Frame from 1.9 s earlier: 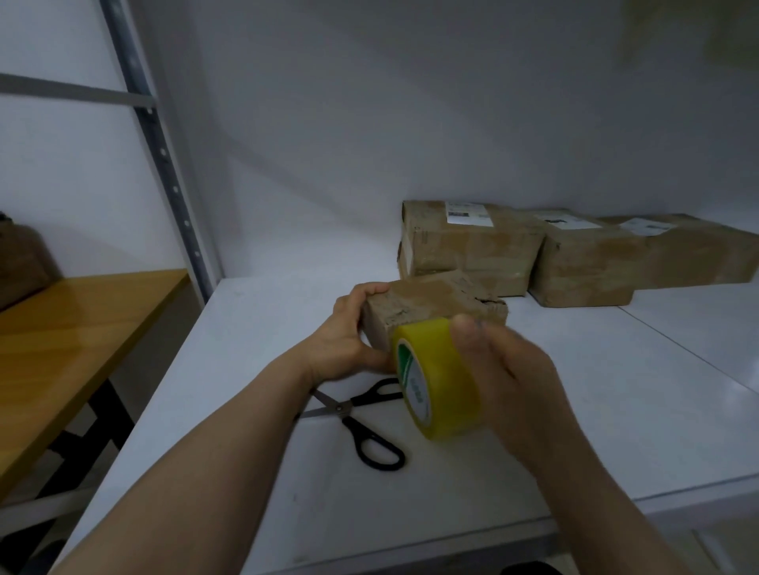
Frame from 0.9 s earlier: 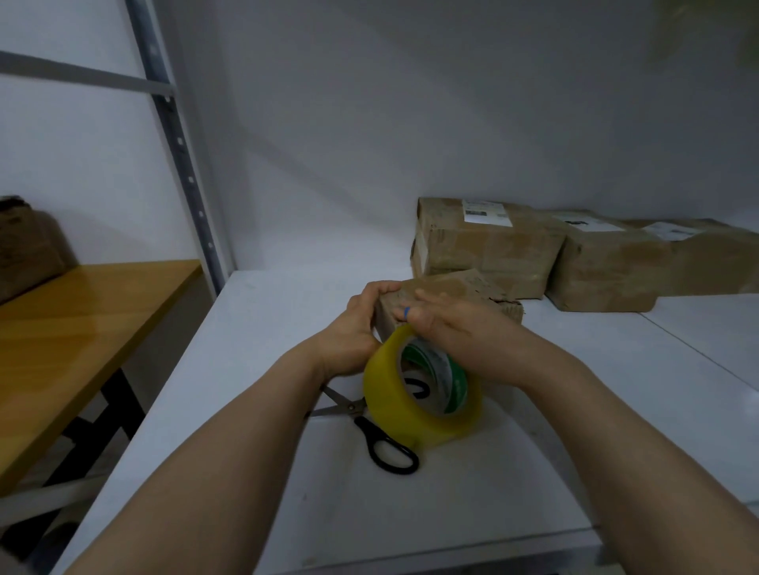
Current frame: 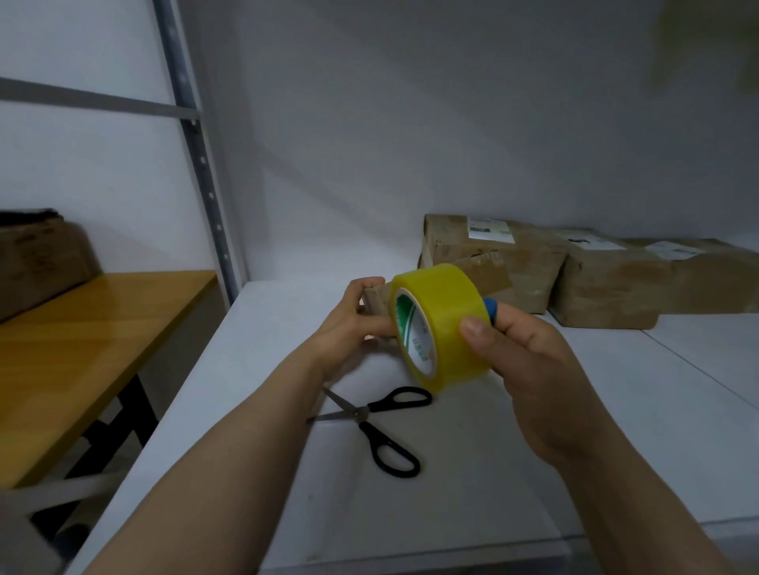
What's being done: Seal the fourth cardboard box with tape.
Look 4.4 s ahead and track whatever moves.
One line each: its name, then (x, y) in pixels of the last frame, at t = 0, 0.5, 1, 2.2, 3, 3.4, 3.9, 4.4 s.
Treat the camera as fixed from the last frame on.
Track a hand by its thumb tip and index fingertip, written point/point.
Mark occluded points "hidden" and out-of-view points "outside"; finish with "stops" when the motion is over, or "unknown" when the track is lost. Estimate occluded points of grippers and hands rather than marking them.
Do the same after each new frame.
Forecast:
small cardboard box: (441, 296) (431, 294) (426, 290) (417, 291) (424, 300) (414, 295) (402, 298) (396, 302)
yellow tape roll: (440, 327) (450, 367) (434, 367) (417, 354) (420, 358) (415, 335) (395, 304) (402, 298)
left hand: (399, 335)/(389, 288) (397, 328)/(382, 292) (383, 307)/(386, 302) (366, 280)/(384, 277) (379, 344)/(400, 274) (377, 339)/(378, 273) (366, 327)/(362, 253) (385, 362)/(333, 249)
right hand: (461, 321)/(437, 319) (466, 337)/(455, 351) (432, 338)/(421, 345) (425, 322)/(409, 319) (424, 329)/(414, 318) (417, 335)/(406, 329) (393, 304)/(380, 298) (403, 286)/(397, 291)

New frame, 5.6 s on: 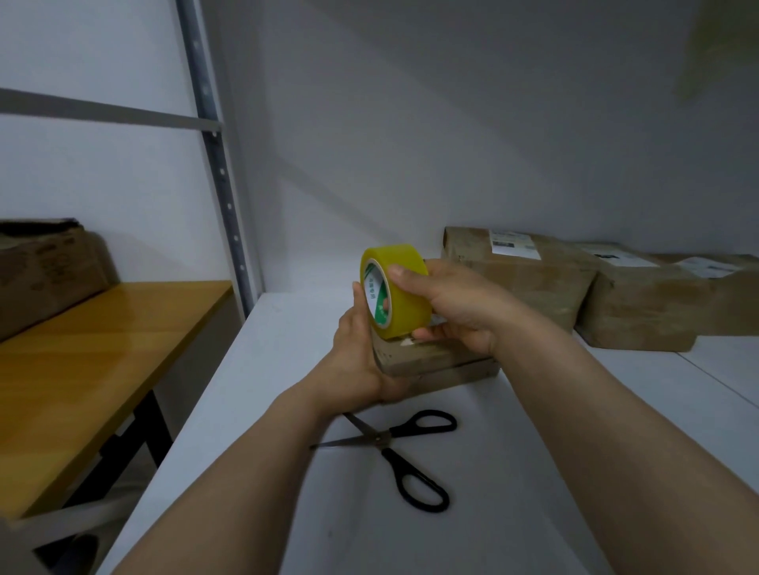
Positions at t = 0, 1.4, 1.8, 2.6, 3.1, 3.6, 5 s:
small cardboard box: (434, 356) (431, 347) (435, 347) (433, 351) (437, 349) (436, 349) (399, 341)
yellow tape roll: (395, 290) (395, 286) (395, 286) (395, 286) (395, 286) (395, 286) (443, 369)
left hand: (422, 383)/(362, 272) (415, 389)/(362, 277) (414, 391)/(364, 277) (418, 392)/(361, 279) (431, 395)/(364, 280) (435, 390)/(365, 278) (421, 383)/(379, 291)
right hand: (387, 269)/(390, 280) (473, 381)/(447, 320) (483, 348)/(458, 319) (454, 356)/(440, 326) (458, 350)/(442, 326) (447, 357)/(443, 322) (427, 328)/(425, 349)

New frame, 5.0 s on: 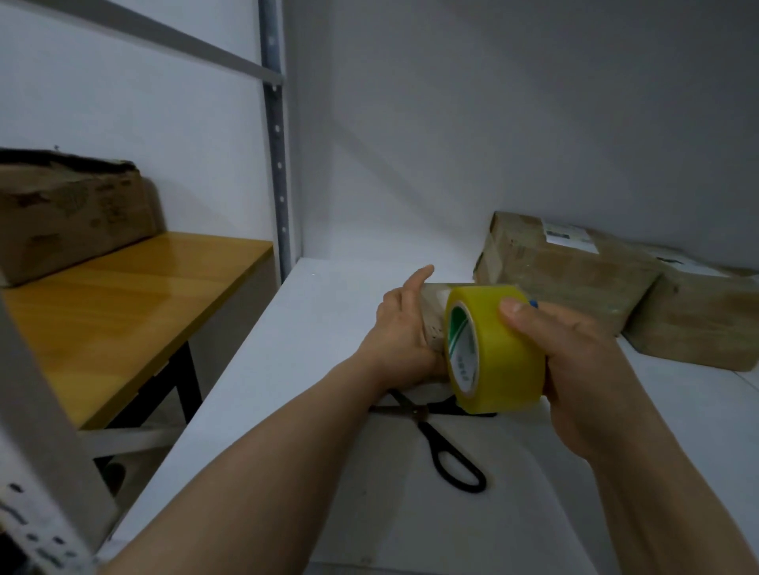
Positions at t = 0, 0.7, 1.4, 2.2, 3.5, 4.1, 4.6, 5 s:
small cardboard box: (441, 318) (489, 321) (464, 315) (437, 313) (455, 327) (464, 338) (429, 322) (485, 307)
yellow tape roll: (493, 349) (490, 388) (475, 226) (431, 220) (479, 259) (483, 264) (489, 333) (454, 369)
left hand: (459, 364)/(426, 265) (443, 386)/(435, 294) (441, 310)/(434, 289) (431, 305)/(394, 239) (427, 283)/(426, 264) (420, 269)/(421, 282) (419, 260)/(419, 278) (454, 266)/(433, 270)
right hand: (494, 300)/(481, 325) (513, 354)/(483, 335) (497, 211)/(476, 207) (433, 209)/(417, 219) (504, 193)/(469, 215) (501, 190)/(458, 219) (501, 296)/(472, 299) (470, 394)/(438, 355)

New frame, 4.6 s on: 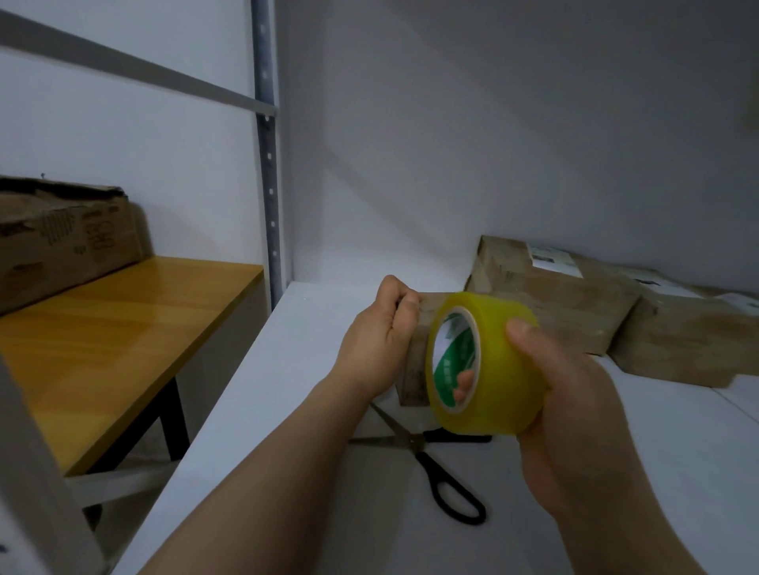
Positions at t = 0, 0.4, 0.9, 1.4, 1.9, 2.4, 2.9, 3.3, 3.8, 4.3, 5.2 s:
small cardboard box: (425, 350) (479, 334) (479, 336) (485, 333) (485, 333) (487, 340) (490, 323) (505, 321) stops
yellow tape roll: (485, 363) (454, 397) (419, 379) (417, 368) (417, 366) (417, 360) (422, 358) (435, 354) (434, 356) (432, 356) (425, 357)
black-handled scissors: (422, 447) (422, 447) (422, 447) (430, 447) (543, 443) (437, 265) (459, 255) (552, 271) (563, 330) (538, 324) (516, 320)
left hand: (413, 290)/(413, 305) (447, 293)/(427, 298) (445, 286)/(389, 312) (449, 324)/(437, 326) (452, 317)/(433, 319) (446, 318)/(436, 321) (472, 314)/(449, 325) (469, 316)/(462, 329) (475, 318)/(463, 330) (473, 319)/(460, 329) (474, 318)/(452, 323)
right hand: (498, 330)/(469, 332) (470, 425)/(435, 384) (425, 385)/(431, 372) (448, 467)/(459, 444) (586, 461)/(551, 432) (453, 293)/(450, 266) (474, 273)/(470, 256) (554, 292)/(546, 290) (579, 351)/(564, 352) (535, 344)/(540, 339) (522, 335)/(517, 338)

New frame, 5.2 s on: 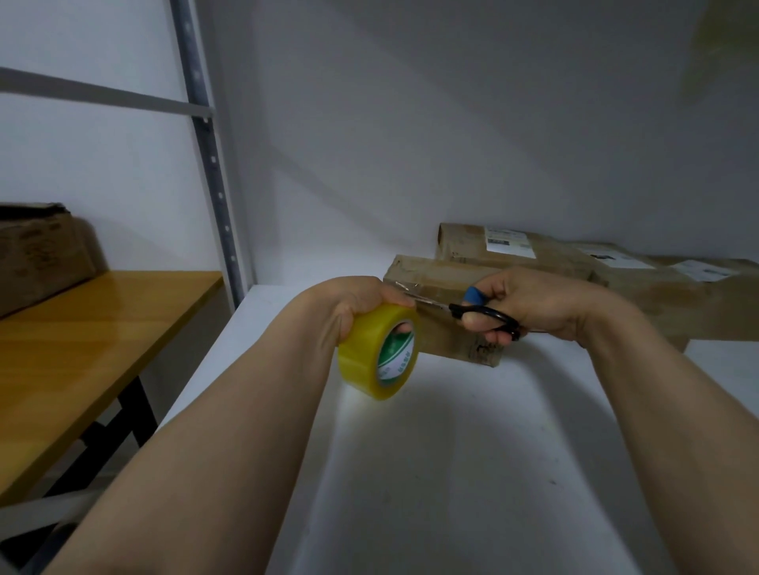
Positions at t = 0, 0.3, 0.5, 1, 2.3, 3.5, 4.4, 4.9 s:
small cardboard box: (444, 309) (444, 309) (444, 309) (444, 309) (441, 310) (444, 283) (426, 302) (386, 302)
yellow tape roll: (378, 351) (377, 354) (371, 359) (368, 358) (352, 369) (386, 339) (321, 291) (331, 296)
black-handled scissors: (454, 308) (460, 322) (469, 349) (464, 382) (439, 396) stops
left hand: (421, 308)/(405, 314) (423, 317)/(405, 321) (421, 326)/(403, 328) (407, 317)/(406, 325) (391, 325)/(397, 331) (402, 332)/(381, 269) (329, 289)/(297, 239) (336, 283)/(303, 233)
right hand: (462, 322)/(464, 325) (461, 343)/(470, 337) (479, 391)/(474, 370) (489, 427)/(486, 387) (393, 287)/(394, 269) (412, 311)/(417, 317) (393, 287)/(386, 265) (452, 260)/(447, 259)

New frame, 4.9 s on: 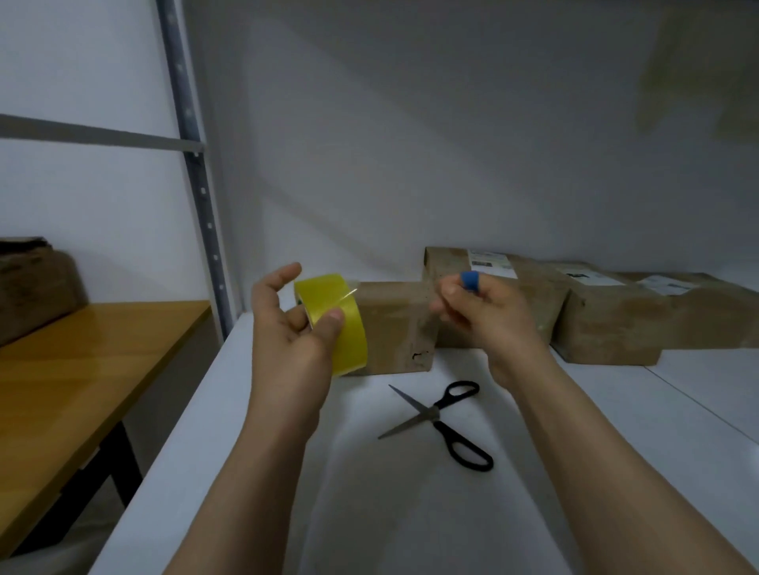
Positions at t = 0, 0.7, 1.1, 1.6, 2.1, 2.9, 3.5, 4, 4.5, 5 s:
small cardboard box: (387, 327) (387, 327) (369, 333) (368, 362) stops
yellow tape roll: (331, 324) (443, 348) (482, 333) (450, 351) (456, 356) (453, 340) (443, 354) (481, 344) (462, 451) (451, 417)
left hand: (335, 310)/(303, 264) (359, 309)/(303, 250) (346, 316)/(342, 326) (402, 268)/(415, 285) (405, 320)/(423, 308) (403, 322)/(407, 326) (411, 307)/(417, 313) (417, 265)/(424, 275) (386, 278)/(388, 282) (389, 289)/(391, 290)
right hand: (443, 285)/(439, 284) (451, 345)/(444, 332) (514, 310)/(480, 309) (466, 334)/(448, 336) (474, 343)/(455, 341) (460, 349)/(451, 330) (470, 364)/(453, 343) (481, 311)/(482, 327) (439, 421)/(421, 420) (439, 359)/(413, 386)

